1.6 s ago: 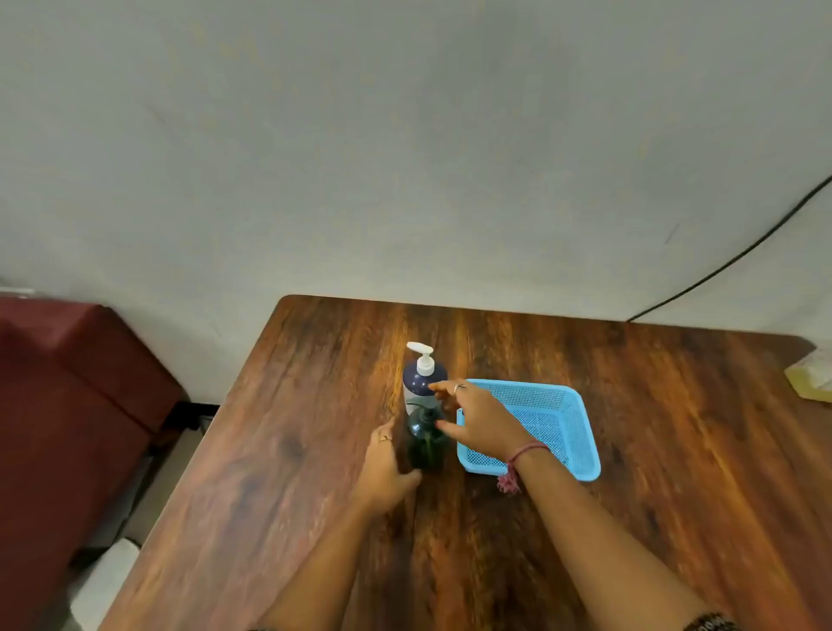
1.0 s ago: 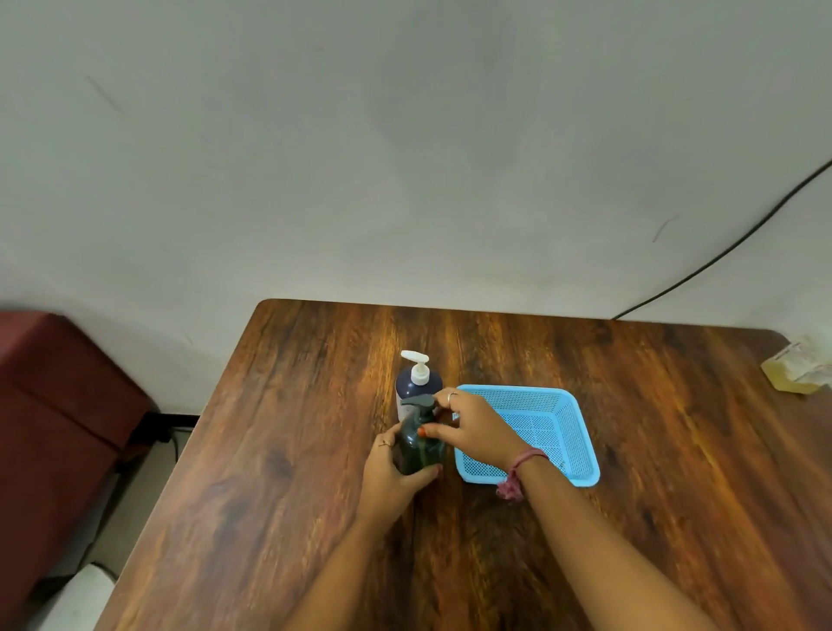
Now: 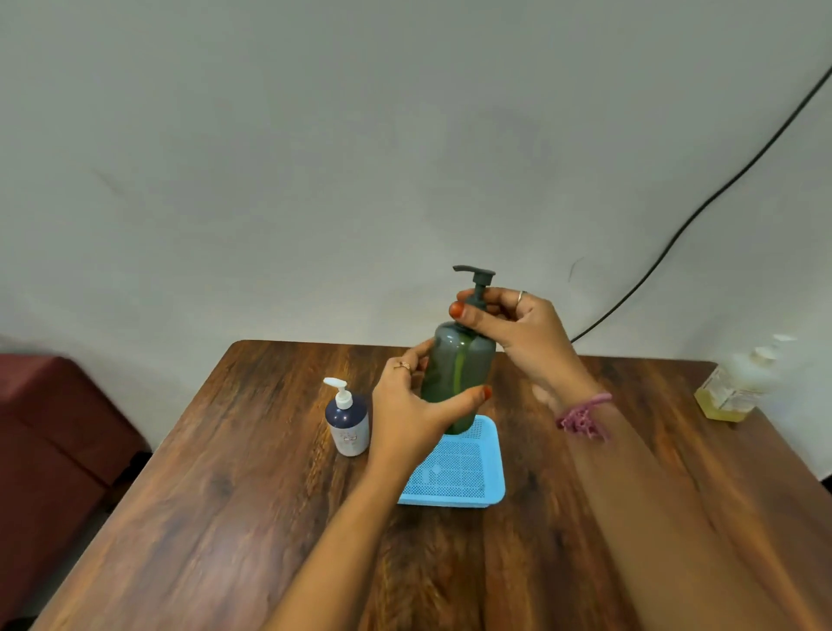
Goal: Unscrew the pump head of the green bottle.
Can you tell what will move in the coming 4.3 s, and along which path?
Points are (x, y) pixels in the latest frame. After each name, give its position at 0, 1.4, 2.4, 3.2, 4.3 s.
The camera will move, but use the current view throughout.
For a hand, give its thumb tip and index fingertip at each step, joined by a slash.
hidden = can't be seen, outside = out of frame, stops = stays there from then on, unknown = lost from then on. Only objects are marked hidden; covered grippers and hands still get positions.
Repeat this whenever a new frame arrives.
green translucent bottle: (456, 375) (494, 325) (502, 329) (504, 334) (411, 400)
dark green pump head with yellow tube: (477, 294) (513, 231) (519, 239) (524, 247) (464, 297)
left hand: (484, 388)/(438, 338) (526, 338)/(462, 283) (531, 345)/(469, 289) (534, 351)/(472, 295) (432, 429)/(397, 362)
right hand: (454, 310)/(458, 297) (512, 238)/(525, 200) (524, 238)/(532, 206) (510, 247)/(534, 210) (450, 323)/(478, 251)

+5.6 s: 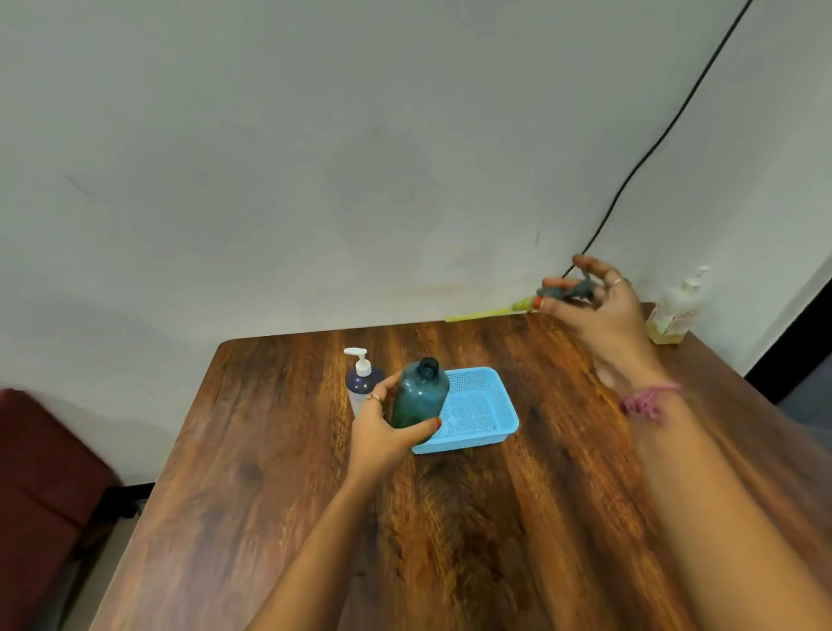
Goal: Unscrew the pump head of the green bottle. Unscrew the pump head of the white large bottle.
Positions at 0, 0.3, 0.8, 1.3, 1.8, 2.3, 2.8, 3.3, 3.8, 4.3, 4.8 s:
green translucent bottle: (420, 397) (429, 461) (448, 494) stops
dark green pump head with yellow tube: (551, 295) (547, 445) (499, 523) (499, 523) (494, 532) (470, 505) stops
white pump head with tube: (693, 281) (693, 281) (693, 281) (693, 281) (693, 281) (693, 281) (693, 281) (693, 281) (693, 281) (685, 285) (691, 262)
left hand: (439, 425)/(408, 379) (450, 489)/(420, 446) (472, 522)/(435, 482) (474, 521)/(437, 480) (481, 516)/(429, 460) (466, 431)/(448, 412) (582, 360)/(562, 342) (693, 326)/(662, 304) (700, 316)/(655, 291) (687, 324)/(661, 303) (696, 307)/(659, 286)
right hand: (540, 305)/(573, 262) (537, 454)/(563, 432) (496, 540)/(495, 526) (492, 550)/(489, 526) (487, 539)/(493, 516) (551, 482)/(546, 472) (657, 384)/(652, 378) (725, 300)/(729, 293) (697, 287)/(707, 280) (680, 289)/(684, 284) (688, 267)/(687, 262)

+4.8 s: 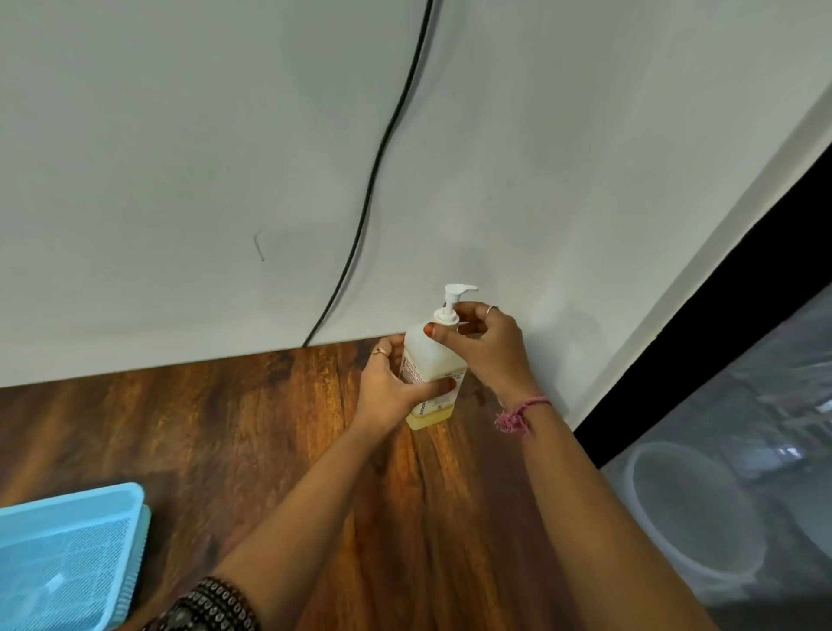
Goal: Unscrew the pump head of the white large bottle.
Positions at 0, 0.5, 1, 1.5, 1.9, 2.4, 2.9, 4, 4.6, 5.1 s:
large white bottle of yellow liquid: (433, 375) (304, 429) outside outside outside outside outside outside outside outside
white pump head with tube: (447, 311) (297, 317) outside outside outside outside outside outside outside hidden
left hand: (450, 384)/(412, 341) (316, 451)/(274, 369) outside outside outside outside outside outside outside outside
right hand: (428, 326)/(445, 308) (252, 346)/(306, 318) outside outside outside outside outside outside outside unknown

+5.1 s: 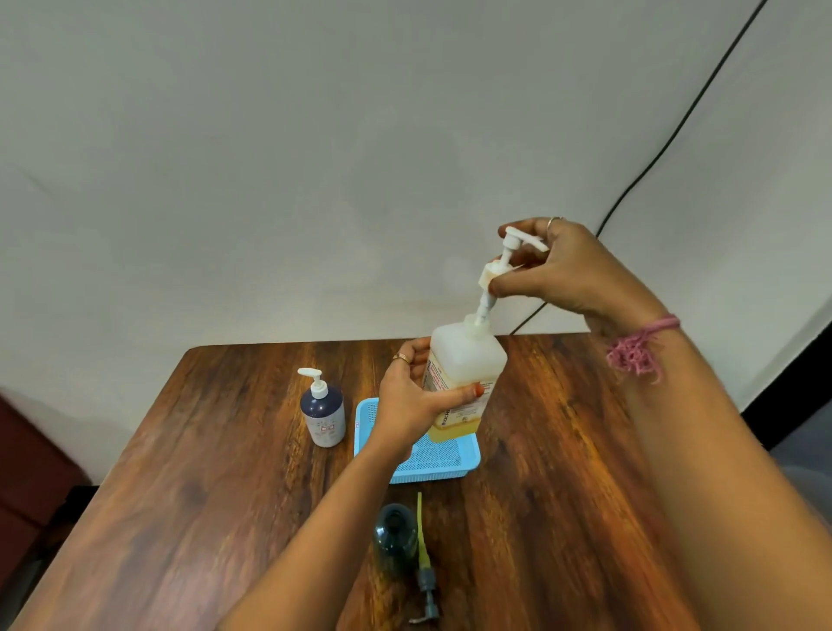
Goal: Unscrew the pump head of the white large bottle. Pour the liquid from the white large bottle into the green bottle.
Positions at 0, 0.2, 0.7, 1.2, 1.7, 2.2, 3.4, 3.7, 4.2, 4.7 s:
green translucent bottle: (397, 537) (397, 537) (397, 537) (397, 537) (397, 537) (397, 537) (397, 537) (398, 535) (447, 402) (531, 271)
large white bottle of yellow liquid: (462, 379) (461, 392) (453, 422) (452, 438) (491, 489) (489, 525) (489, 530) (487, 525) (536, 407) (594, 273)
white pump head with tube: (497, 272) (515, 270) (555, 268) (616, 307) (592, 529) (539, 585) (543, 599) stops
left hand: (480, 386)/(440, 341) (479, 402)/(440, 353) (469, 433)/(434, 384) (467, 450)/(434, 400) (504, 510)/(473, 453) (503, 545)/(469, 490) (424, 571)/(377, 490) (417, 560)/(388, 506) (466, 420)/(431, 372) (552, 282)/(499, 232)
right hand: (487, 287)/(496, 235) (508, 280)/(519, 230) (553, 268)/(566, 235) (617, 299)/(632, 283) (588, 530)/(604, 530) (541, 584)/(549, 587) (458, 549)/(516, 507) (459, 538)/(510, 510) (509, 416)/(552, 385) (567, 283)/(603, 243)

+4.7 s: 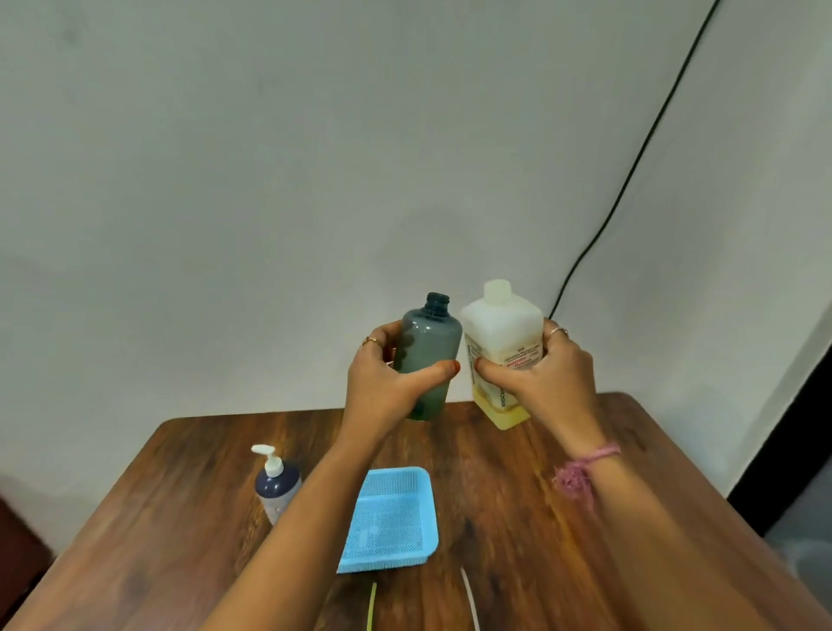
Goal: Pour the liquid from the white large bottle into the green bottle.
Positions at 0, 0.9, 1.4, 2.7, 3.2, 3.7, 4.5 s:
green translucent bottle: (426, 358) (453, 281) stops
large white bottle of yellow liquid: (503, 354) (516, 226) (512, 225) (510, 210) stops
left hand: (455, 365)/(409, 318) (480, 283)/(425, 241) stops
right hand: (475, 364)/(513, 324) (503, 268)/(519, 190) (510, 266)/(521, 180) (520, 253)/(519, 161) stops

